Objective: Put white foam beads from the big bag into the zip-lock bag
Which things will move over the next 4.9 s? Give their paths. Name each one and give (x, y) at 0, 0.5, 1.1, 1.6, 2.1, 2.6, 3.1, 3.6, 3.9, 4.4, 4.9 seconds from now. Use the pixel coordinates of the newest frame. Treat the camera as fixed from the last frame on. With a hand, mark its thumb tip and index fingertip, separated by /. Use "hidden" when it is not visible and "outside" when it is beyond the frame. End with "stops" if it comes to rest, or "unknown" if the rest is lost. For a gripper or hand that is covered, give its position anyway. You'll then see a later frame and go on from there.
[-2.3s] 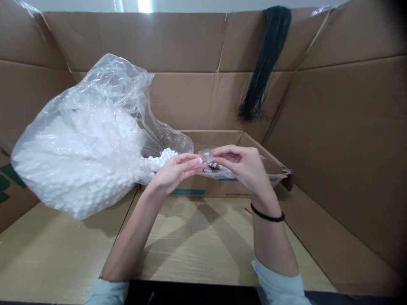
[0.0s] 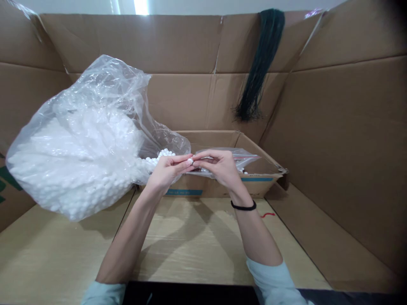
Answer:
white foam bead: (190, 161) (192, 162) (208, 142) hidden hidden hidden hidden hidden hidden hidden hidden
white foam bead: hidden hidden hidden hidden hidden hidden hidden hidden (180, 151) (185, 154) (188, 157)
left hand: (197, 162)/(198, 156) (196, 163)/(198, 158) (177, 157)/(180, 148) (175, 166)/(169, 167) (177, 164)/(170, 170) (177, 154)/(170, 163) (167, 144)/(166, 152) (179, 146)/(177, 150) (181, 144)/(183, 154) (185, 148)/(185, 162) (190, 149)/(181, 164)
right hand: (193, 163)/(194, 160) (194, 163)/(193, 160) (210, 146)/(204, 144) (215, 161)/(210, 166) (205, 159)/(201, 162) (197, 170)/(192, 171) (200, 163)/(196, 167) (202, 170)/(196, 173) (199, 163)/(193, 166) (200, 165)/(195, 165) (195, 163)/(193, 161)

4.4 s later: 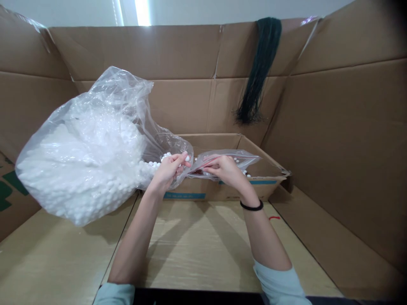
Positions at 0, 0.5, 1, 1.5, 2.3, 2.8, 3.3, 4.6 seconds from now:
white foam bead: (188, 158) (191, 161) (193, 164) stops
left hand: (188, 152)/(188, 166) (193, 153)/(184, 169) (198, 156)/(187, 170) stops
right hand: (203, 169)/(198, 169) (198, 168)/(196, 165) (196, 167)/(197, 161) (196, 168)/(195, 160) (196, 169)/(197, 166) (195, 168)/(198, 167) (195, 171)/(191, 156) (196, 167)/(190, 158)

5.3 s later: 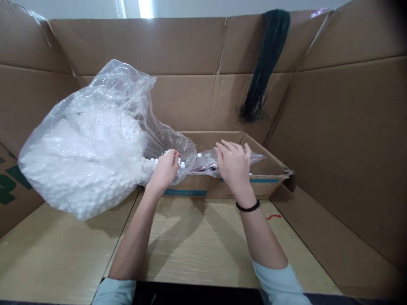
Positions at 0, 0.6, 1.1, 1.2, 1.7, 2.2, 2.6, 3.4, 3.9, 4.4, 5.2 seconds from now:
left hand: (178, 155)/(182, 159) (175, 154)/(181, 161) (181, 153)/(181, 157) (183, 153)/(181, 157) (189, 156)/(186, 161) (186, 148)/(180, 165) (191, 153)/(186, 162) (196, 153)/(193, 166) (197, 155)/(191, 167) (199, 157)/(197, 166) (197, 157)/(199, 158)
right hand: (217, 149)/(215, 146) (221, 162)/(212, 163) (201, 169)/(197, 176) (200, 169)/(197, 175) (201, 170)/(194, 171) (204, 159)/(197, 163) (205, 162)/(200, 166) (206, 164)/(205, 169) (200, 160)/(200, 165) (199, 161)/(195, 165) (200, 156)/(198, 158)

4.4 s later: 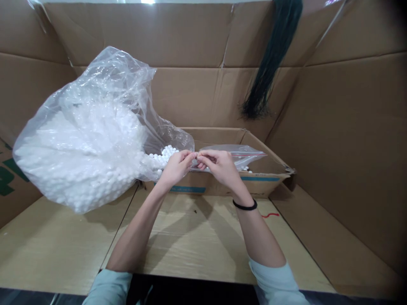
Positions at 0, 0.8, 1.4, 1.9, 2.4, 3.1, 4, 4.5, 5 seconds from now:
left hand: (199, 153)/(196, 162) (197, 153)/(198, 154) (197, 155)/(200, 154) (199, 155)/(202, 153) (195, 150)/(198, 151) (183, 144)/(185, 157) (187, 141)/(186, 161) stops
right hand: (198, 157)/(195, 161) (200, 153)/(198, 154) (200, 153)/(197, 158) (202, 152)/(197, 157) (204, 150)/(198, 154) (212, 152)/(203, 151) (196, 154)/(194, 153) (196, 152)/(190, 153) (194, 156)/(186, 153)

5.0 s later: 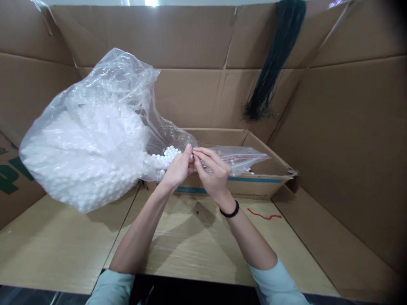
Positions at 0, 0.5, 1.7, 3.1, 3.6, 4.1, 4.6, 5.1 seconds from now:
white foam bead: (191, 156) (190, 156) (202, 151) hidden hidden hidden hidden hidden
left hand: (194, 143)/(189, 163) (191, 143)/(187, 164) (193, 156)/(189, 150) (182, 164)/(177, 165) (176, 164)/(172, 162) (169, 165)/(174, 160) (171, 137)/(173, 146) (182, 150)/(181, 152)
right hand: (198, 157)/(190, 154) (196, 158)/(186, 153) (203, 152)/(203, 149) (206, 151)/(200, 140) (197, 206)/(194, 207) (186, 205)/(185, 213) (209, 194)/(202, 199) (210, 160)/(203, 161)

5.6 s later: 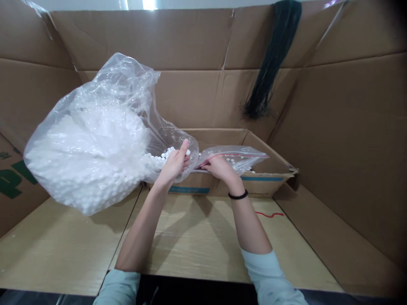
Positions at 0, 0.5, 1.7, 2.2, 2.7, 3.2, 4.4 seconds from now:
white foam bead: (188, 152) (195, 154) (202, 162) (202, 161) (200, 159) (198, 155) (222, 142)
left hand: (189, 140)/(183, 160) (201, 154)/(194, 158) (205, 162)/(206, 166) (206, 161)/(206, 166) (204, 157)/(206, 161) (201, 155)/(202, 157) (194, 156)/(197, 156)
right hand: (204, 167)/(198, 169) (202, 162)/(199, 163) (206, 160)/(205, 158) (206, 159)/(204, 156) (203, 156)/(202, 155) (199, 157)/(198, 146) (223, 145)/(219, 140)

